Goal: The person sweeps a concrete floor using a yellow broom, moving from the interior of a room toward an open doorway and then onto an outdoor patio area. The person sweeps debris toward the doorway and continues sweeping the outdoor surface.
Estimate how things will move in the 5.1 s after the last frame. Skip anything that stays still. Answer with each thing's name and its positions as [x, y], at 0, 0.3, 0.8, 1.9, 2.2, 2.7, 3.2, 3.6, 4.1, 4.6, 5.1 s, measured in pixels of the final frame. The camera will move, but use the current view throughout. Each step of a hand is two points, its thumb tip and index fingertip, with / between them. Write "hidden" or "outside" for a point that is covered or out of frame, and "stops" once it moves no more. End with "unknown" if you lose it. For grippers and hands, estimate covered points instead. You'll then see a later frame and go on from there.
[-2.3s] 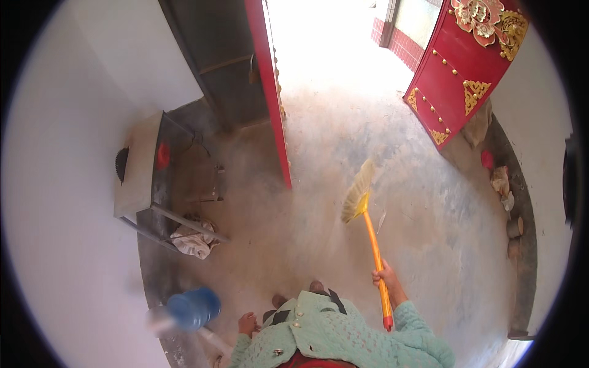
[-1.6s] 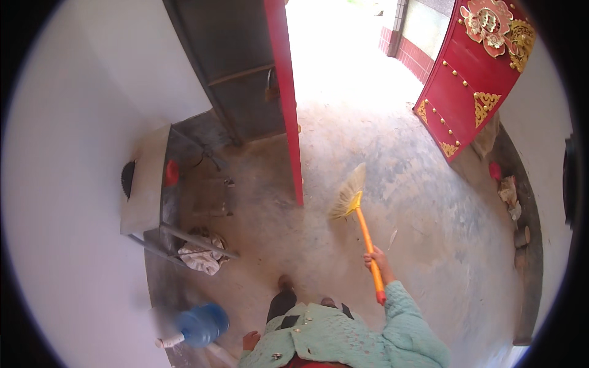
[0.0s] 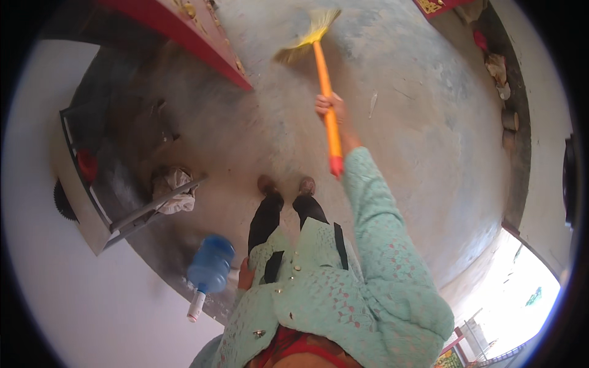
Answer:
yellow broom with orange handle: [323, 78] [382, 155] [338, 162] [292, 171] [297, 110] [407, 198] [381, 143] [386, 87] [447, 140] [396, 97] [421, 78]
left hand: [258, 265]/[248, 255] [259, 256]/[249, 247] [258, 257]/[247, 250] [251, 255]/[244, 248] [250, 256]/[243, 248] [250, 238]/[243, 231] [258, 261]/[255, 258] [276, 236]/[271, 231] [286, 184]/[286, 182] [294, 203]/[293, 201] [295, 193]/[293, 190]
right hand: [330, 102]/[330, 95] [383, 204]/[383, 189] [338, 179]/[341, 179] [293, 186]/[296, 186] [310, 136]/[312, 136] [399, 225]/[402, 216] [381, 152]/[381, 157] [395, 113]/[390, 101] [443, 186]/[444, 172] [395, 113]/[393, 106] [432, 119]/[430, 105]

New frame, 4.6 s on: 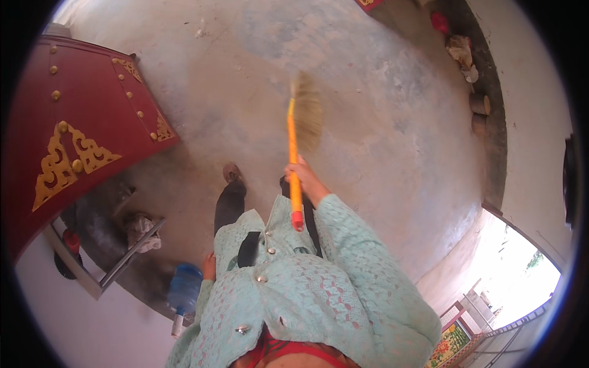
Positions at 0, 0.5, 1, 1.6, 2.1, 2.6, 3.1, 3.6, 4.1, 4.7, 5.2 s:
yellow broom with orange handle: [293, 147] [312, 126] [363, 170] [314, 119] [382, 169] [317, 117] [386, 157] [345, 120] [392, 94] [386, 111] [411, 87]
left hand: [213, 256]/[215, 252] [215, 246]/[216, 241] [215, 249]/[216, 246] [211, 247]/[212, 244] [211, 247]/[212, 243] [204, 244]/[205, 241] [205, 236]/[206, 233] [209, 230]/[209, 226] [240, 199]/[238, 197] [247, 185]/[248, 183] [262, 173]/[259, 172]
right hand: [289, 167]/[290, 157] [321, 179]/[329, 153] [350, 192]/[355, 185] [322, 172]/[326, 150] [363, 200]/[373, 188] [312, 158]/[321, 141] [366, 199]/[379, 185] [340, 160]/[342, 144] [392, 152]/[395, 132] [377, 128]/[377, 123] [418, 139]/[417, 125]

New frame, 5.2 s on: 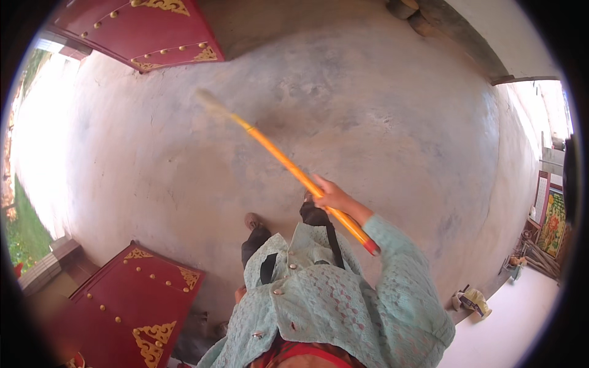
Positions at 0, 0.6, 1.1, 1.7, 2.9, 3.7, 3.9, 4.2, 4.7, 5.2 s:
yellow broom with orange handle: [276, 154] [353, 165] [286, 147] [228, 181] [137, 149] [213, 237] [183, 209] [128, 193] [158, 237] [147, 216]
left hand: [249, 287]/[249, 285] [246, 290]/[246, 287] [253, 287]/[254, 283] [271, 282]/[273, 279] [305, 226]/[311, 225] [306, 235]/[308, 230] [319, 225]/[322, 220] [304, 223]/[306, 219] [299, 225]/[303, 222] [310, 225]/[313, 222]
right hand: [318, 203]/[316, 176] [349, 190]/[351, 178] [318, 191]/[313, 167] [248, 190]/[244, 183] [157, 144]/[152, 143] [211, 211]/[210, 213] [184, 185]/[181, 181] [137, 180]/[131, 174] [163, 207]/[161, 210] [153, 206]/[149, 199]

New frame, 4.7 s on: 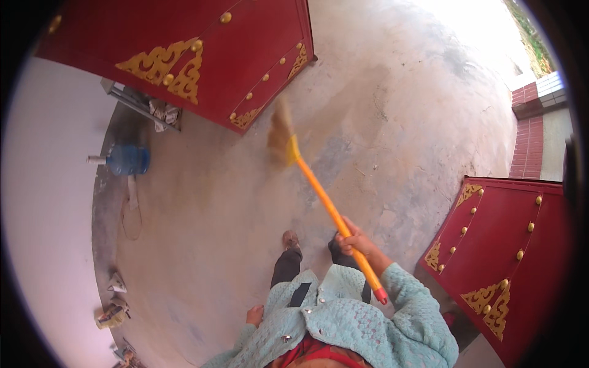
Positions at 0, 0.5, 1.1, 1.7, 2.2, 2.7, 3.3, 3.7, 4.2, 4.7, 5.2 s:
yellow broom with orange handle: [316, 186] [343, 152] [344, 210] [400, 177] [380, 211] [376, 193] [378, 224] [407, 192] [421, 229] [447, 170] [467, 201]
left hand: [263, 309]/[264, 307] [261, 317]/[261, 314] [240, 282]/[242, 279] [268, 315]/[268, 312] [265, 302]/[265, 299] [264, 310]/[264, 307] [267, 300]/[268, 297] [264, 297]/[264, 293] [275, 283]/[275, 279] [278, 286]/[277, 282] [310, 225]/[309, 223]
right hand: [343, 243]/[341, 215] [348, 179]/[358, 165] [368, 275]/[371, 243] [408, 213]/[412, 193] [403, 279]/[404, 249] [389, 229]/[394, 208] [398, 283]/[398, 257] [412, 241]/[416, 220] [426, 275]/[428, 253] [450, 213]/[454, 194] [466, 227]/[465, 222]

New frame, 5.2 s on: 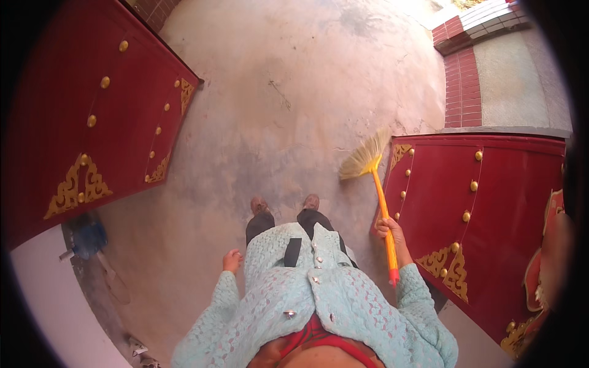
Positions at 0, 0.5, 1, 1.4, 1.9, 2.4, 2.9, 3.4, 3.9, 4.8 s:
yellow broom with orange handle: [380, 193] [349, 137] [328, 83] [317, 120] [312, 28] [288, 75] [290, 47] [273, 62] [294, 37] [331, 39]
left hand: [238, 254]/[239, 251] [243, 261]/[243, 258] [244, 221]/[245, 219] [251, 231]/[250, 230] [265, 223]/[263, 221] [270, 228]/[269, 228] [273, 241]/[271, 242] [269, 234]/[267, 234] [271, 245]/[269, 245] [260, 225]/[259, 225]
right hand: [383, 221]/[382, 214] [350, 144]/[352, 146] [369, 134]/[359, 113] [353, 135]/[342, 123] [330, 51]/[328, 38] [339, 98]/[322, 86] [309, 66]/[308, 54] [300, 82]/[293, 74] [304, 61]/[303, 47] [355, 72]/[349, 56]

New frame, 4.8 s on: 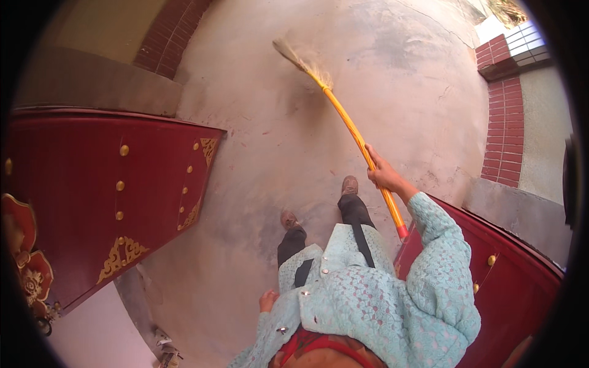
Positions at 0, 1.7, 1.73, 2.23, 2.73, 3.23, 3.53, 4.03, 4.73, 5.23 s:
yellow broom with orange handle: [349, 124] [353, 92] [353, 91] [314, 93] [315, 13] [313, 15] [325, 37] [295, 3] [298, 2] [287, 42]
left hand: [273, 292]/[274, 289] [283, 273]/[283, 271] [285, 271]/[285, 269] [257, 198]/[259, 196] [306, 219]/[304, 219] [297, 185]/[295, 184] [299, 193]/[297, 193] [303, 198]/[304, 199] [304, 205]/[303, 209] [300, 195]/[300, 198]
right hand: [372, 175]/[370, 147] [357, 104]/[358, 103] [355, 100]/[356, 98] [359, 116]/[346, 104] [334, 29]/[332, 19] [351, 30]/[340, 24] [353, 50]/[345, 43] [328, 20]/[320, 11] [317, 20]/[316, 10] [319, 49]/[310, 46]

